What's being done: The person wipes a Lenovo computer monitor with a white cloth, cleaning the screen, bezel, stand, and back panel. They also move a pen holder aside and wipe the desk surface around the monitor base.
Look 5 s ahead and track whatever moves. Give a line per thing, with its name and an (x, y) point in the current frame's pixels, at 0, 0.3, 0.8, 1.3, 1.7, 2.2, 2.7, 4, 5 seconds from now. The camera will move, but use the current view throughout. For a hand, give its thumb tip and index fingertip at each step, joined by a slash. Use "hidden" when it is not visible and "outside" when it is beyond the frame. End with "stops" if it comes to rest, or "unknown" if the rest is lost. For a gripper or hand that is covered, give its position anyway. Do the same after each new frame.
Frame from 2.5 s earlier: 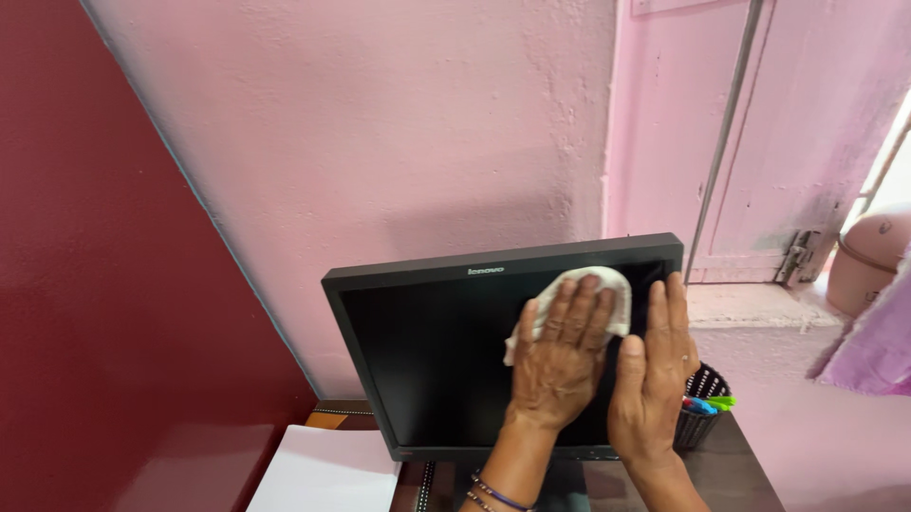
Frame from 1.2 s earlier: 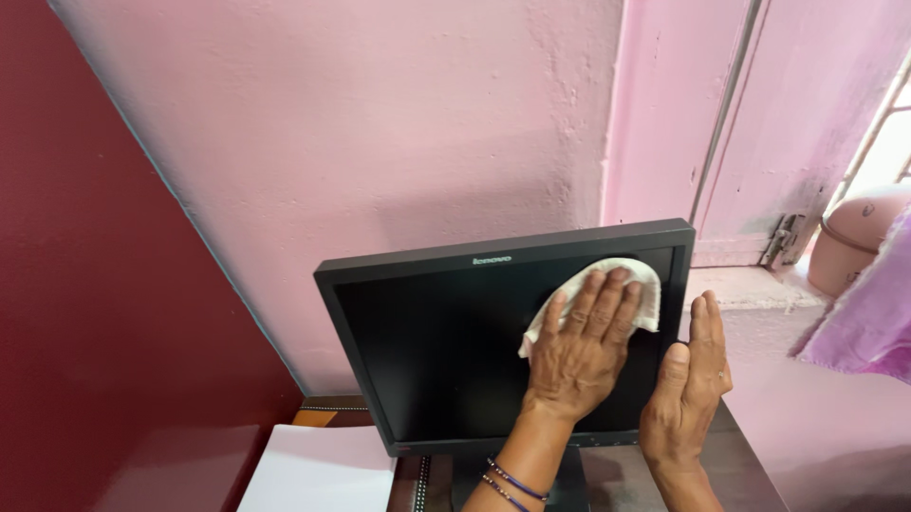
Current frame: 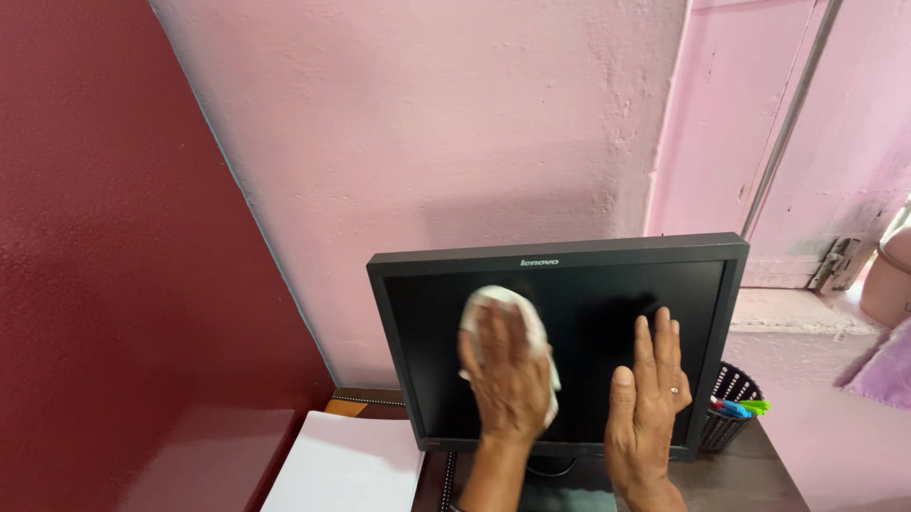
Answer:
white cloth: (510, 327) (445, 327) (503, 302) (661, 334) (616, 369) (451, 347) (539, 419) (493, 479) (571, 452)
left hand: (543, 345)/(514, 305) (476, 329)/(418, 306) (543, 321)/(502, 282) (680, 385)/(701, 338) (636, 416)/(653, 374) (486, 355)/(445, 323) (531, 451)/(559, 410) (522, 475)/(507, 437) (609, 455)/(599, 442)
right hand: (625, 369)/(645, 322) (587, 379)/(602, 330) (612, 372)/(632, 324) (700, 381)/(737, 338) (670, 388)/(701, 342) (600, 387)/(626, 338) (602, 432)/(598, 414) (579, 487)/(591, 457) unknown

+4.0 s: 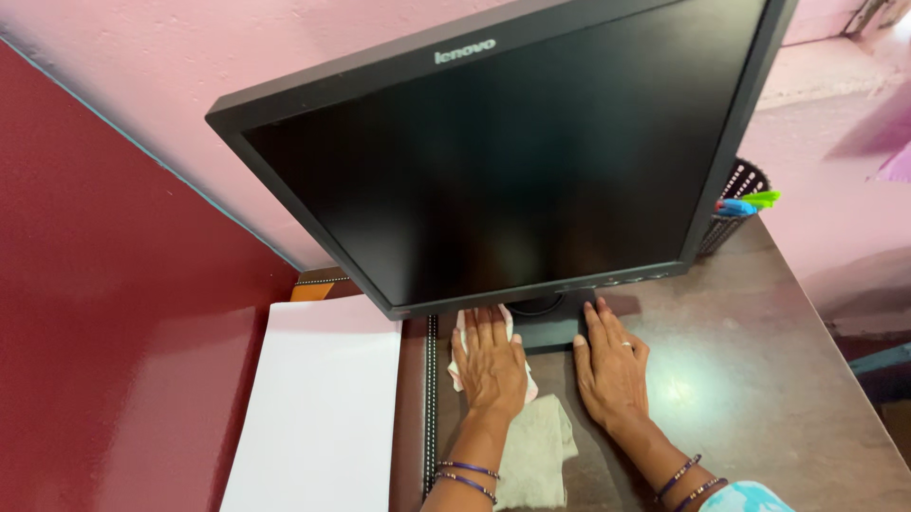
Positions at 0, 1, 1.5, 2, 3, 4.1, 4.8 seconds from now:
white cloth: (487, 348) (568, 302) (545, 341) (478, 344) (505, 342) (498, 338) (574, 337)
left hand: (517, 338)/(494, 303) (610, 296)/(598, 284) (565, 357)/(566, 312) (500, 323)/(478, 291) (533, 363)/(532, 321) (523, 359)/(525, 316) (602, 351)/(600, 305)

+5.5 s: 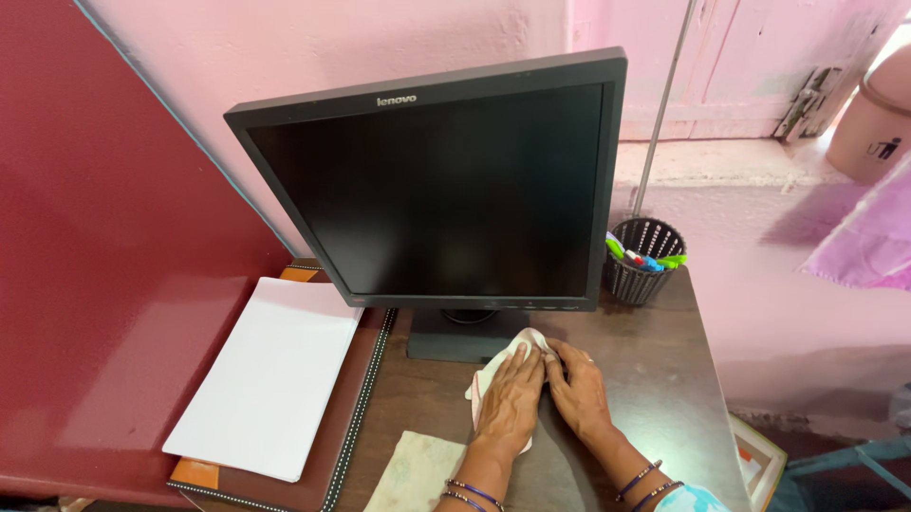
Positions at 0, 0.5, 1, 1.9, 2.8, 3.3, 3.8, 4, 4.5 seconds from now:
white cloth: (505, 370) (516, 391) (527, 395) (534, 387) (478, 395) (478, 390) (464, 388) (461, 390) (453, 386)
black Lenovo monitor: (444, 203) (444, 203) (444, 203) (443, 223) (451, 235) (454, 232) (458, 242) (463, 247) (480, 246)
left hand: (532, 384)/(542, 355) (544, 396)/(549, 367) (557, 400)/(565, 384) (555, 381)/(552, 376) (473, 389)/(438, 366) (484, 398)/(443, 361) (466, 395)/(430, 354) (457, 389)/(426, 349) (461, 386)/(431, 346)
right hand: (551, 356)/(550, 339) (563, 371)/(559, 355) (582, 377)/(576, 365) (537, 320)/(538, 315) (522, 306)/(527, 296) (519, 311)/(522, 302) (533, 332)/(534, 323) (537, 347)/(538, 336) (562, 369)/(570, 353)

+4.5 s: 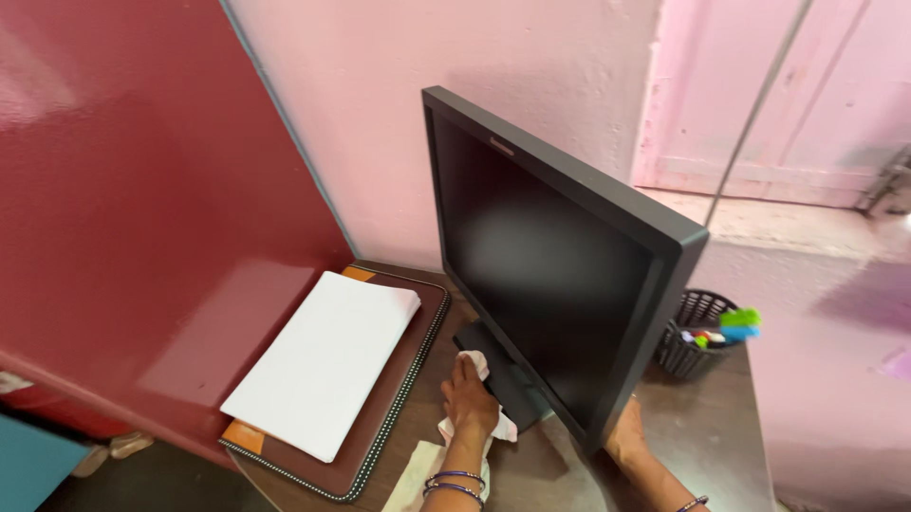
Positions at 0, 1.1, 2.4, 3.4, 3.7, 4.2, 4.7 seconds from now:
white cloth: (480, 398) (531, 450) outside (310, 445) (313, 448) (392, 497) (526, 511)
black mesh pen holder with pens: (700, 334) (720, 347) (456, 487) (295, 351) (301, 361) stops
left hand: (487, 400)/(465, 356) (548, 437)/(536, 396) outside/(400, 460) (296, 431)/(279, 402) (295, 433)/(282, 403) (373, 475)/(359, 436) (517, 491)/(509, 449)
right hand: (589, 404)/(599, 390) (704, 371)/(734, 371) outside/(486, 499) (309, 383)/(319, 344) (336, 391)/(344, 355) (441, 480)/(443, 436) (588, 481)/(590, 438)

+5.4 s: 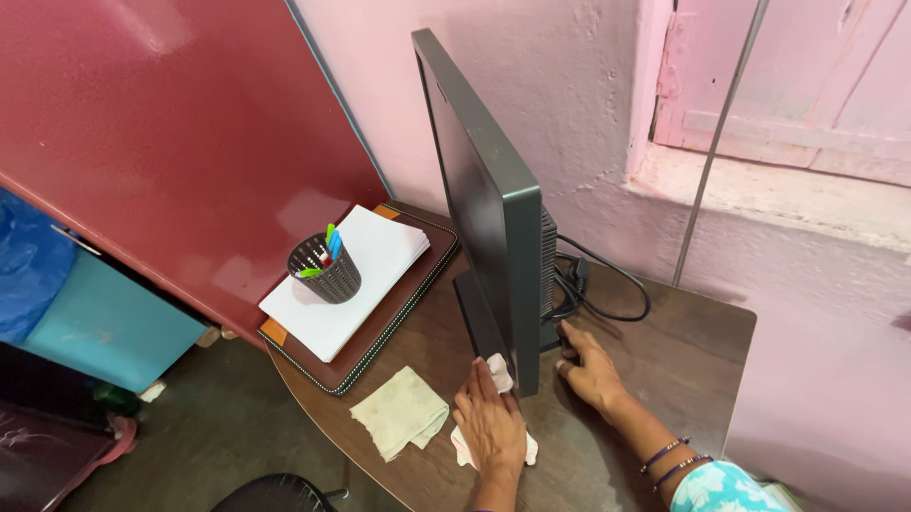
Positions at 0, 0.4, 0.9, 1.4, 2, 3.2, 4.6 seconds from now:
white cloth: (495, 405) (497, 405) (501, 405) (485, 407) (483, 405) (474, 398) (457, 387)
black Lenovo monitor: (491, 228) (495, 217) (481, 223) (445, 231) (439, 231) (444, 226) (461, 213)
black cable with blue connector: (598, 289) (598, 289) (598, 289) (598, 289) (554, 342) (544, 338) (515, 348)
left hand: (507, 396)/(479, 361) (507, 398)/(482, 362) (502, 394)/(480, 371) (518, 389)/(455, 364) (528, 378)/(452, 370) (497, 385)/(444, 353) (476, 376)/(442, 332)
right hand: (560, 368)/(564, 323) (574, 352)/(567, 329) (556, 370)/(547, 358) (541, 411)/(518, 376) (515, 306)/(522, 272) (524, 244)/(535, 219) (540, 286)/(545, 297)

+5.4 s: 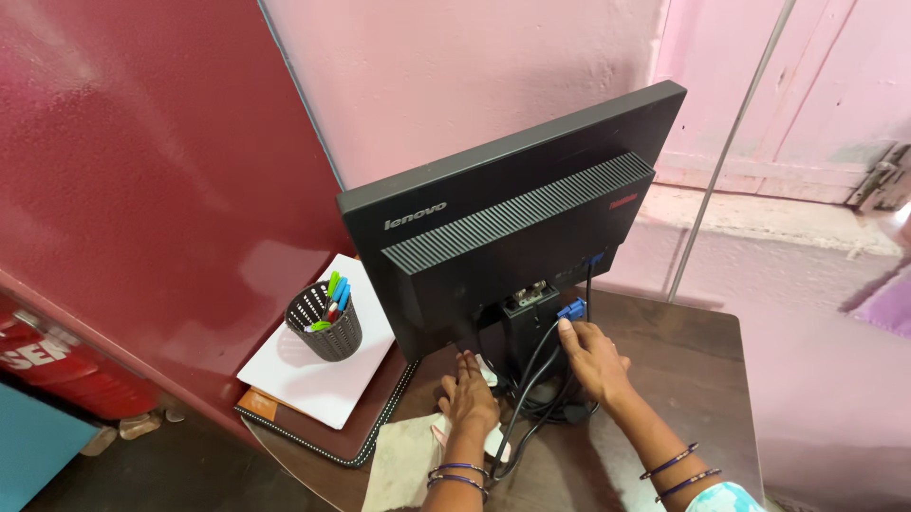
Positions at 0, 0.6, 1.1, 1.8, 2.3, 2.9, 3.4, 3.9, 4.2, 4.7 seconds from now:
white cloth: (477, 405) (457, 409) (488, 376) (470, 218) (511, 156) (483, 175) (412, 205) (404, 268) (427, 253) (447, 244)
black Lenovo monitor: (512, 235) (521, 243) (521, 243) (538, 236) (538, 224) stops
black cable with blue connector: (541, 377) (573, 325) stops
left hand: (487, 407)/(464, 353) (442, 391)/(426, 369) (461, 350)/(457, 355) (501, 224)/(474, 196) (556, 177)/(546, 131) (538, 193)/(522, 146) (466, 228)/(449, 172) (456, 267)/(409, 247) (478, 263)/(445, 237) (498, 271)/(480, 225)
right hand: (564, 325)/(568, 328) (539, 348)/(548, 317) (540, 335)/(532, 311) (589, 164)/(589, 96) (598, 155)/(586, 97) (564, 178)/(540, 121) (514, 190)/(488, 134) (491, 190)/(475, 145) (502, 185)/(474, 144) (518, 194)/(472, 144)

